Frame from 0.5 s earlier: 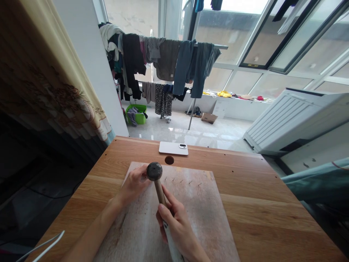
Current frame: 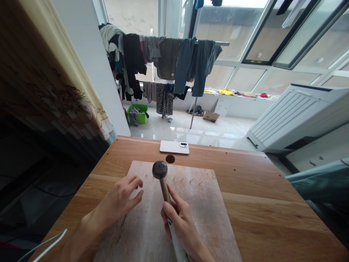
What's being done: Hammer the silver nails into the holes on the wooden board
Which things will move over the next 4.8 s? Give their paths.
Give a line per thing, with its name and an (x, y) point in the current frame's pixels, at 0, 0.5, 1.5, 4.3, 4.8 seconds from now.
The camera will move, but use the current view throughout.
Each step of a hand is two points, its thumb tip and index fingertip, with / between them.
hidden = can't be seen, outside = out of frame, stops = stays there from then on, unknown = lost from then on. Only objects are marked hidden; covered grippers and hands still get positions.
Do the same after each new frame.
black rubber mallet with white handle: (167, 201) (167, 201) (168, 200) (203, 225) (289, 221)
wooden board: (170, 214) (170, 214) (170, 214) (185, 216) (257, 211)
silver nail: hidden hidden (147, 175) (159, 178) (219, 175)
silver nail: hidden (158, 176) (158, 176) (158, 176) (226, 175)
silver nail: hidden hidden hidden (173, 178) (236, 177)
silver nail: (170, 178) (170, 178) (170, 178) (170, 178) (243, 178)
silver nail: (174, 179) (174, 179) (174, 179) (174, 179) (251, 180)
silver nail: (183, 180) (183, 180) (183, 180) (183, 180) (254, 178)
silver nail: (191, 181) (191, 181) (191, 181) (191, 181) (265, 180)
silver nail: (200, 183) (200, 183) (200, 183) (200, 183) (275, 183)
left hand: (141, 191)/(142, 191) (124, 218)/(140, 216) (145, 174)/(149, 174) (139, 247)/(142, 226) (219, 255)/(220, 226)

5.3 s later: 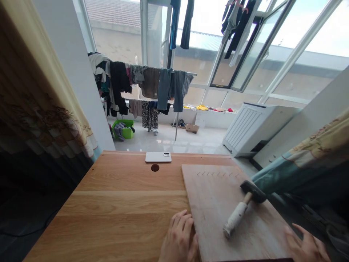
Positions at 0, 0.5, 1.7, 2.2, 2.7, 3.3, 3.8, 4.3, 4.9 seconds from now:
black rubber mallet with white handle: (245, 203) (245, 204) (243, 205) (215, 205) (183, 205) stops
wooden board: (226, 204) (227, 204) (225, 206) (197, 204) (164, 202) (167, 205) (167, 204) (165, 200) (165, 200)
silver nail: (198, 175) (199, 174) (198, 175) (173, 175) (143, 175) hidden hidden hidden hidden
silver nail: (204, 175) (205, 174) (202, 175) (177, 175) (150, 174) stops
silver nail: (209, 175) (210, 174) (207, 175) (182, 174) (155, 174) stops
silver nail: (214, 175) (215, 173) (213, 175) (187, 175) (160, 174) stops
silver nail: (219, 175) (220, 173) (218, 175) (193, 174) (166, 174) stops
silver nail: (224, 175) (226, 174) (224, 176) (200, 175) (172, 173) stops
silver nail: (230, 175) (231, 175) (230, 175) (207, 174) (177, 172) stops
silver nail: (236, 175) (237, 175) (236, 175) (214, 173) (181, 169) stops
left hand: (192, 236)/(197, 223) (195, 251)/(201, 234) (209, 250)/(203, 225) unknown

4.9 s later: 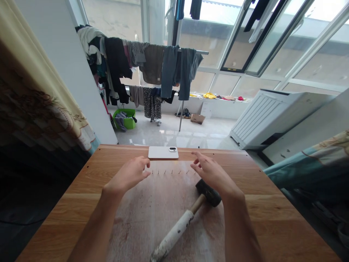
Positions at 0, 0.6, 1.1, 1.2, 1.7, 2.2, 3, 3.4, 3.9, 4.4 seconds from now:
left hand: (148, 172)/(149, 171) (144, 172)/(145, 174) (145, 170)/(145, 174) (146, 170)/(146, 174) (151, 169)/(151, 175) (151, 170)/(153, 177) (156, 169)/(156, 175) (156, 169)/(157, 175) (156, 171)/(162, 175) (158, 170)/(161, 175)
right hand: (192, 163)/(190, 154) (189, 170)/(184, 161) (183, 171)/(178, 163) (182, 172)/(177, 165) (182, 172)/(176, 165) (183, 171)/(175, 165) (174, 170)/(170, 171) (173, 170)/(170, 173) (169, 169)/(167, 173) (166, 170)/(165, 174)

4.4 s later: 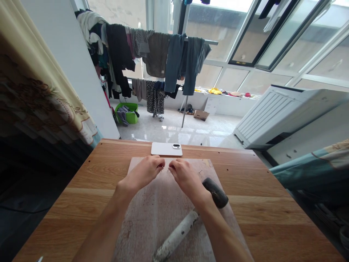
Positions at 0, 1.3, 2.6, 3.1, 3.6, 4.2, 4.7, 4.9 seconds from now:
bunch of silver nails: hidden (160, 168) (166, 166) (167, 166) (168, 167) stops
left hand: (161, 166)/(164, 171) (157, 167)/(159, 170) (169, 167)/(165, 163) (171, 169)/(167, 163) (170, 166)/(165, 163) (169, 170)/(164, 169) stops
right hand: (169, 167)/(168, 170) (170, 167)/(165, 169) (167, 164)/(163, 163) (167, 162)/(166, 164) (170, 163)/(164, 162) (199, 169)/(196, 166) (199, 169)/(193, 165) (192, 170)/(192, 170)

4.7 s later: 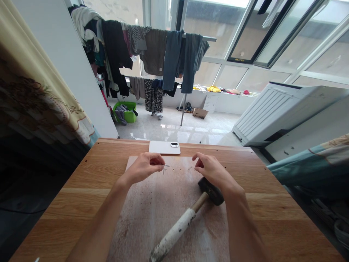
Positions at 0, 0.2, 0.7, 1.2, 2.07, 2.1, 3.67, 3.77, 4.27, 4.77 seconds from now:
silver nail: (189, 170) (189, 169) (189, 169) (180, 164) hidden hidden hidden hidden hidden hidden
bunch of silver nails: (165, 168) (165, 168) (165, 167) (166, 161) (171, 157) (171, 157) hidden (162, 166) (162, 168) (161, 170)
left hand: (164, 168)/(164, 167) (165, 168)/(164, 167) (166, 166)/(164, 165) (169, 160)/(165, 158) (172, 157)/(169, 156) (172, 156)/(169, 155) unknown
right hand: (197, 167)/(191, 163) (190, 168)/(189, 168) (187, 167)/(191, 172) (181, 161)/(180, 164) (173, 156)/(169, 158) (173, 156)/(169, 158) (164, 165)/(158, 163) (168, 159)/(164, 158) (164, 163)/(161, 166) (179, 153)/(173, 152)

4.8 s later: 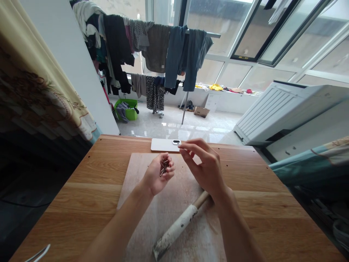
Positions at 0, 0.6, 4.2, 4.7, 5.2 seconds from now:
black rubber mallet with white handle: (196, 205) (196, 205) (196, 205) (198, 222) (199, 223)
bunch of silver nails: (164, 167) (154, 190) (144, 208) (148, 205) (149, 205)
left hand: (168, 153)/(167, 160) (157, 189)/(161, 192) (120, 232)/(125, 226) (139, 214)/(145, 216) (142, 216)/(147, 219)

